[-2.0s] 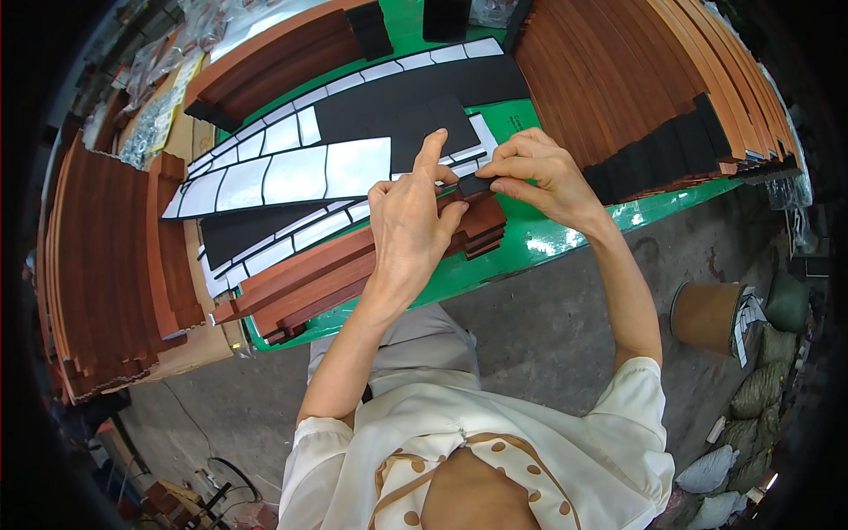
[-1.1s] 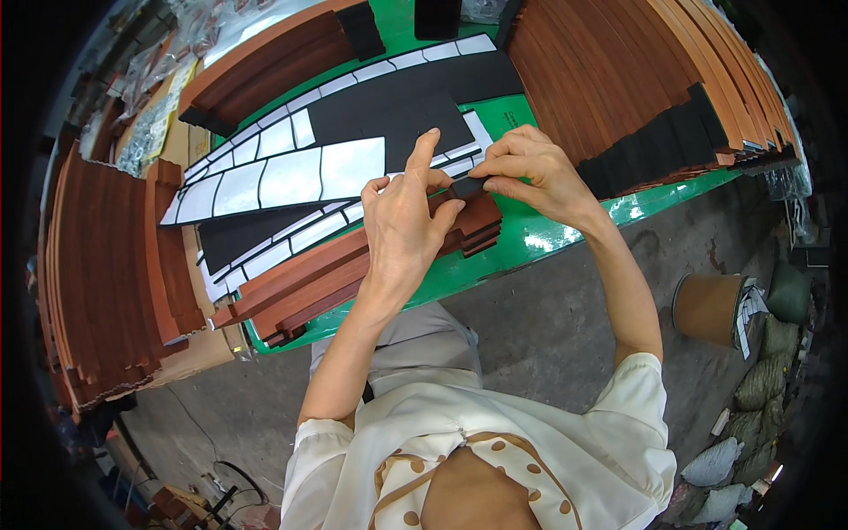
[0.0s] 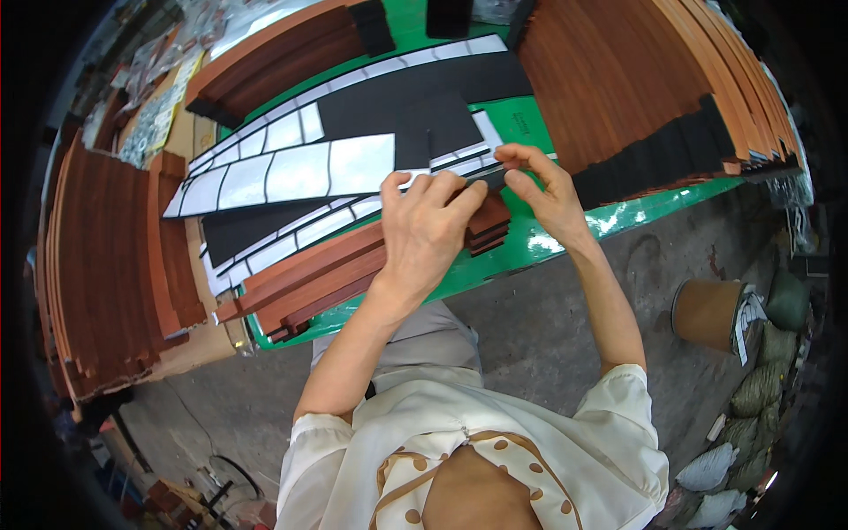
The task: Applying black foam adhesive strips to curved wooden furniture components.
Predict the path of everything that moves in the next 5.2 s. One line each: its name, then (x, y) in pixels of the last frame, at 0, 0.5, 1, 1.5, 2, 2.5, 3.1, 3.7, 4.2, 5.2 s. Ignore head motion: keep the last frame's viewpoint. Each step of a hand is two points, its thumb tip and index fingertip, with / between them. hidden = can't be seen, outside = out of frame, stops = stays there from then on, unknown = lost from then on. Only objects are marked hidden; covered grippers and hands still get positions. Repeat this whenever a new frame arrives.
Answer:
curved wooden leg: (355, 244) (360, 242) (355, 249) (368, 244) (354, 247) (348, 245) (327, 230) (343, 217) (356, 241) (347, 246)
small black foam strip: (490, 180) (498, 185) (504, 183) hidden hidden hidden hidden hidden (512, 178) (499, 189)
left hand: (467, 202)/(479, 189) (467, 221)/(475, 198) (219, 310)/(236, 285) (291, 302)/(281, 292) (288, 329)/(253, 296) (276, 320)/(248, 296) (267, 281)/(267, 247) (261, 266)/(238, 219) (261, 317)/(242, 294) (264, 229)/(269, 210)
right hand: (500, 184)/(495, 158) (529, 147)/(518, 132) (527, 155)/(510, 159) (526, 199)/(524, 186) (540, 204)/(540, 191) (537, 176)/(529, 167) (418, 191)/(407, 162) (464, 164)/(473, 135) (518, 190)/(522, 162) (390, 108)/(379, 100)

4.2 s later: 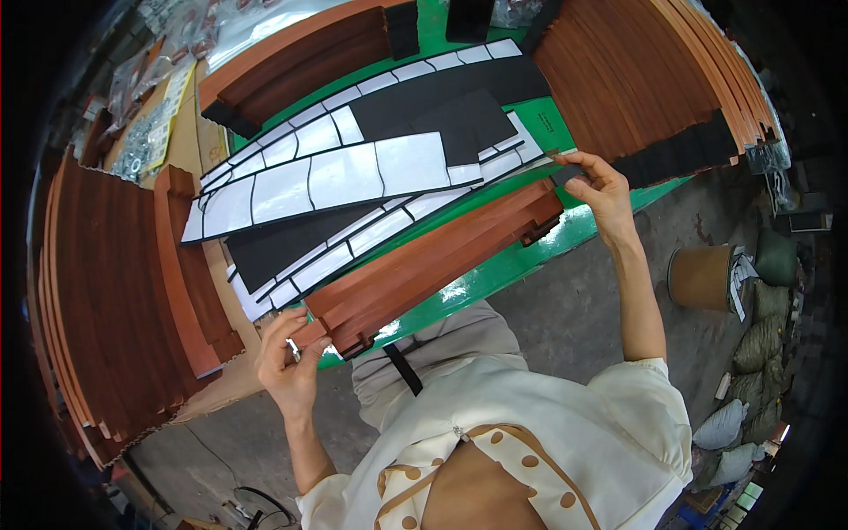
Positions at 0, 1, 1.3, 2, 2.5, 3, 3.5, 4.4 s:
curved wooden leg: (431, 242) (422, 249) (422, 249) (422, 249) (422, 249) (422, 249) (422, 249) (458, 236)
foam pad sheet with white backing: (342, 176) (360, 183) (358, 190) (362, 199) (353, 194) stops
black foam pad: hidden (347, 117) (347, 117) (337, 134) (278, 157) (306, 439) (323, 442) (265, 386)
left hand: (323, 338)/(300, 317) (301, 244)/(306, 223) (334, 217)/(330, 184) (364, 213)/(354, 170) (336, 193)/(312, 158) (357, 357)/(348, 368) (375, 391)/(355, 381) (331, 331)/(312, 315)
right hand: (564, 183)/(562, 158) (441, 111)/(426, 103) (391, 132)/(373, 132) (382, 150)/(368, 151) (357, 143)/(360, 148) (400, 340)/(376, 307) (398, 373)/(371, 373) (354, 320)/(330, 307)

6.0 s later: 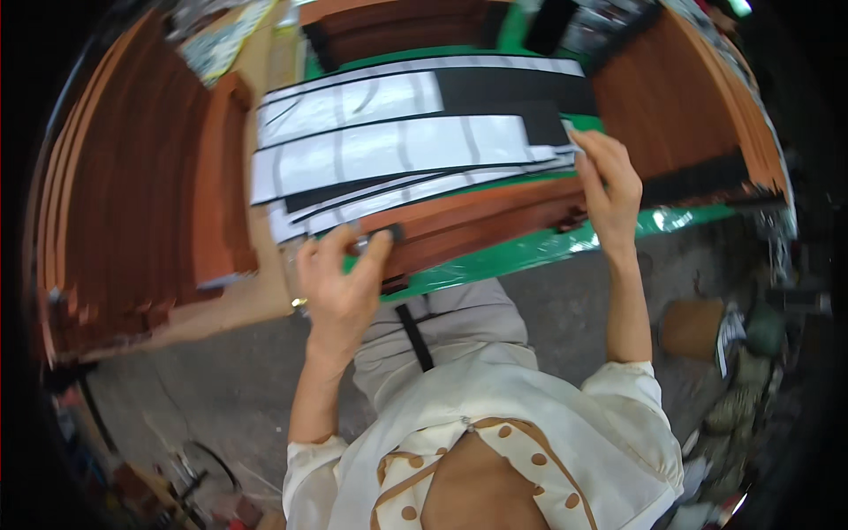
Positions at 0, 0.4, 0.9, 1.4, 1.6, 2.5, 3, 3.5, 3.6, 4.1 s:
curved wooden leg: (477, 204) (484, 199) (486, 217) (484, 217) (485, 225) (478, 206) (474, 205) (477, 206) (472, 210) (489, 200)
black foam pad: (384, 236) (367, 245) hidden hidden hidden hidden hidden hidden hidden hidden
left hand: (369, 258)/(380, 235) (344, 250)/(346, 235) (370, 284)/(350, 255) (364, 241)/(377, 242) (372, 248)/(371, 261) (392, 317)/(322, 229) (402, 310)/(320, 232) (398, 307)/(323, 226) (396, 305)/(333, 229) (392, 295)/(312, 225)
right hand: (574, 162)/(568, 139) (610, 170)/(604, 167) (607, 198)/(604, 183) (606, 179)/(578, 188) (592, 177)/(570, 194) (571, 248)/(574, 176) (594, 208)/(576, 170) (612, 195)/(592, 175) (600, 198)/(582, 180) (613, 196)/(595, 181)

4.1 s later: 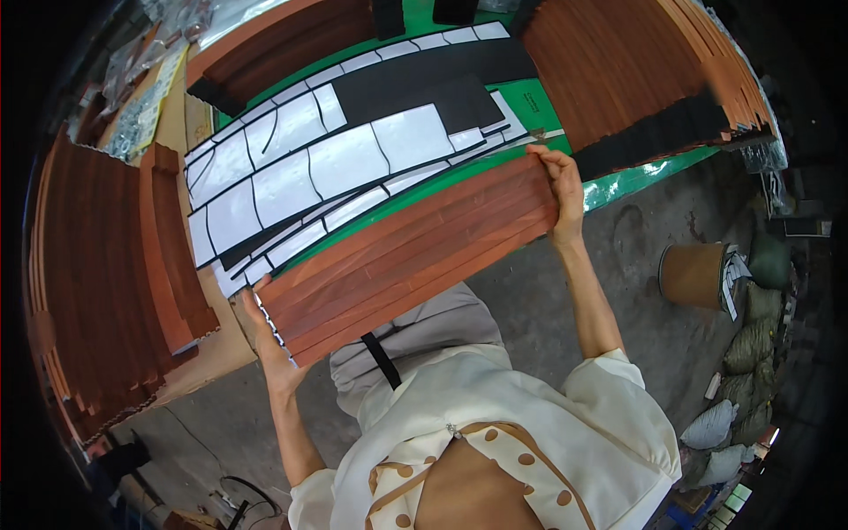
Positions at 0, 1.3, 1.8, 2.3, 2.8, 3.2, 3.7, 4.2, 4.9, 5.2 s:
curved wooden leg: (400, 219) (261, 82) outside outside outside outside outside stops
stack of curved wooden legs: (413, 257) (275, 111) (277, 2) (280, 6) (271, 7) (276, 11) (268, 6) stops
curved wooden leg: (163, 252) (163, 252) (163, 252) (163, 252) (163, 252) (163, 252) (163, 252) (160, 244) (141, 255) (136, 254)
left hand: (328, 336)/(248, 278) (128, 191)/(154, 164) (158, 39)/(176, 56) (161, 45)/(180, 65) (158, 47)/(179, 71) (164, 46)/(179, 69) (141, 124)/(147, 119) (198, 300)/(166, 288) (177, 335)/(165, 322) (160, 329)/(158, 322)
right hand: (560, 171)/(538, 156) (521, 23)/(485, 22) outside outside outside outside outside (438, 117)/(425, 116) (420, 180)/(404, 180) (404, 210)/(390, 211)

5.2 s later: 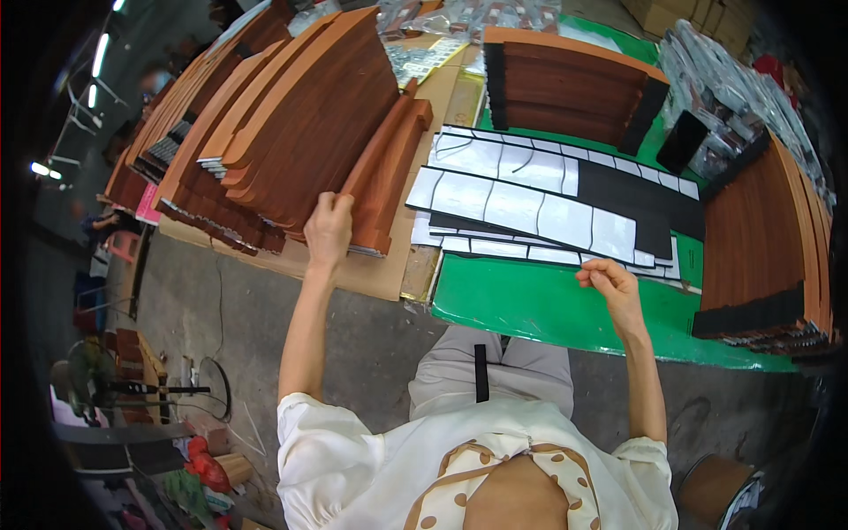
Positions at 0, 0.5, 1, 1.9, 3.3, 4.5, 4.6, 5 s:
curved wooden leg: (375, 148) (526, 291) (558, 288) (575, 289) (575, 289) (561, 294) stops
small black foam strip: hidden hidden (661, 258) (632, 260) (604, 311) (640, 305) stops
left hand: (345, 210)/(350, 205) (415, 311)/(405, 322) (478, 282)/(483, 263) (601, 284)/(611, 262) (576, 319)/(588, 300) (629, 313)/(631, 299) stops
right hand: (593, 273)/(583, 268) (567, 306)/(569, 278) (572, 306)/(574, 284) (637, 258)/(638, 257) (619, 324)/(621, 300) (648, 315)/(648, 302) unknown

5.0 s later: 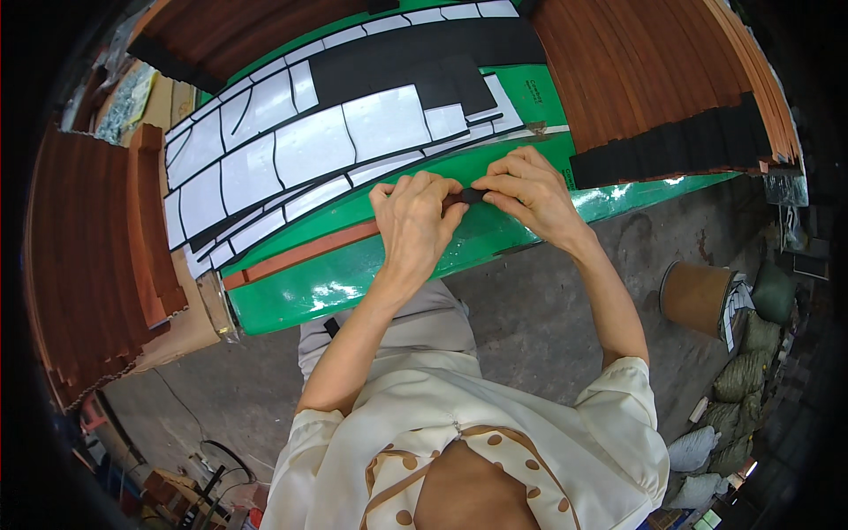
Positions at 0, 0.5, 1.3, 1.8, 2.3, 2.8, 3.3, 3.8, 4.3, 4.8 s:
small black foam strip: (466, 196) (468, 198) (467, 197) (467, 196) (467, 196) (480, 192) (480, 192) (483, 192) (473, 190) (495, 200)
right hand: (489, 202)/(481, 185) (492, 202)/(483, 186) (489, 201)/(482, 184) (489, 201)/(481, 185) (490, 200)/(480, 183) (499, 200)/(492, 174) (503, 194)/(502, 178) (506, 195)/(503, 179) (499, 193)/(495, 179) (511, 179)/(507, 174)

